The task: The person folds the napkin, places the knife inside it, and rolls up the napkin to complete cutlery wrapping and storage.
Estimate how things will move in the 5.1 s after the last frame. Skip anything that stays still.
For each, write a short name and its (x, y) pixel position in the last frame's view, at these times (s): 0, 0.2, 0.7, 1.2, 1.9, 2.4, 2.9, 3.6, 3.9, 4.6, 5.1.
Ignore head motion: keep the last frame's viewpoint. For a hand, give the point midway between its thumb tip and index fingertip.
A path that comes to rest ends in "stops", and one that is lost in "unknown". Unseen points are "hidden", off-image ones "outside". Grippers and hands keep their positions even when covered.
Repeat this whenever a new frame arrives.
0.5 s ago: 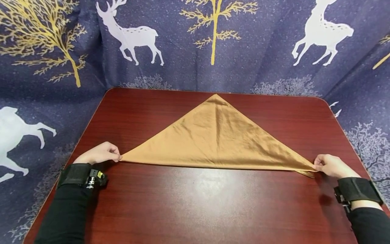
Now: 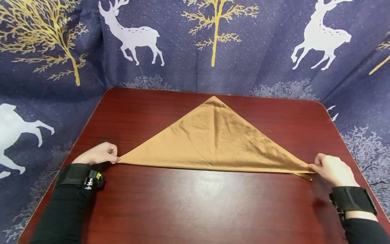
gold table knife: (300, 175) (301, 176) (300, 176) (302, 159) (308, 162) (298, 145) (221, 156) (206, 162) stops
left hand: (113, 161) (114, 162) (113, 161) (113, 162) (112, 162) (114, 162) (114, 162) (113, 162) (114, 162) (130, 141) (177, 137)
right hand: (313, 169) (307, 175) (308, 178) (322, 182) (321, 175) (309, 157) (237, 159) (220, 164) (220, 164) (215, 145) (189, 147)

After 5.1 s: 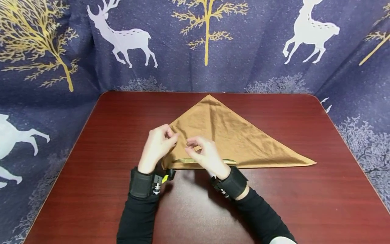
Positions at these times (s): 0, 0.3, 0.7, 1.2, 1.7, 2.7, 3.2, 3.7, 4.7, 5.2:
left hand: (172, 137) (186, 141) (186, 140) (178, 145) (182, 154) (182, 120) (178, 120) (180, 123) (178, 141) (190, 159)
right hand: (185, 146) (185, 147) (199, 143) (221, 155) (227, 161) (229, 165) stops

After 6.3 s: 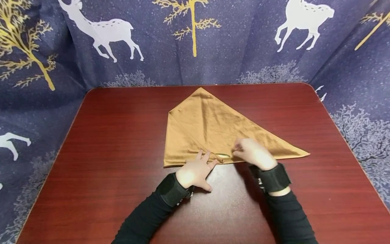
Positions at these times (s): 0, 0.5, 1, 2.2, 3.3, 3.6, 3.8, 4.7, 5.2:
gold satin napkin: (211, 131) (212, 131) (211, 131) (205, 131) (201, 127) (198, 131) stops
left hand: (214, 176) (214, 176) (214, 176) (215, 147) (206, 145) (183, 144) (171, 148) (160, 164) (168, 165)
right hand: (235, 152) (291, 146) (305, 153) (267, 125) (222, 147) (231, 149) (232, 151) (227, 162) (219, 162)

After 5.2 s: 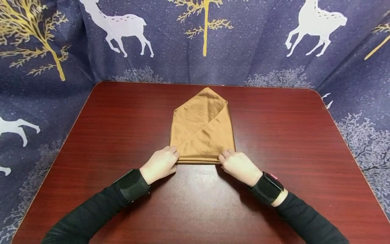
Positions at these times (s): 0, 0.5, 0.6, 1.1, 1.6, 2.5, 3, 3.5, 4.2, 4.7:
gold satin napkin: (203, 129) (203, 129) (203, 128) (203, 127) (204, 124) (203, 124) stops
left hand: (173, 161) (177, 156) (178, 156) (175, 153) (175, 150) (182, 149) (184, 147) (182, 143) (183, 141) (185, 140)
right hand: (224, 162) (220, 156) (220, 156) (222, 156) (226, 150) (218, 149) (221, 148) (222, 144) (217, 139) (211, 140)

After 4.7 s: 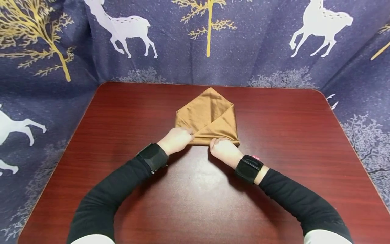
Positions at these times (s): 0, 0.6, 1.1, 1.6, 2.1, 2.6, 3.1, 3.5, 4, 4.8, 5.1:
left hand: (188, 141) (193, 138) (192, 133) (193, 130) (195, 137) (195, 139) (193, 139) (197, 133) (200, 138) (198, 139) (197, 142)
right hand: (215, 141) (218, 138) (218, 133) (217, 133) (217, 133) (218, 139) (219, 140) (219, 135) (218, 134) (217, 136) (217, 139)

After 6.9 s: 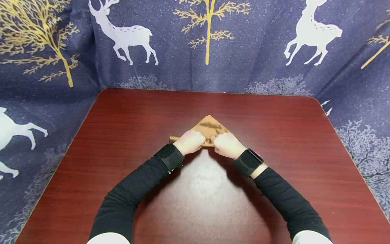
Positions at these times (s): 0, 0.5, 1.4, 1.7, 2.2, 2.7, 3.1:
left hand: (199, 145) (202, 142) (202, 142) (202, 142) (202, 143) (205, 140) (203, 135)

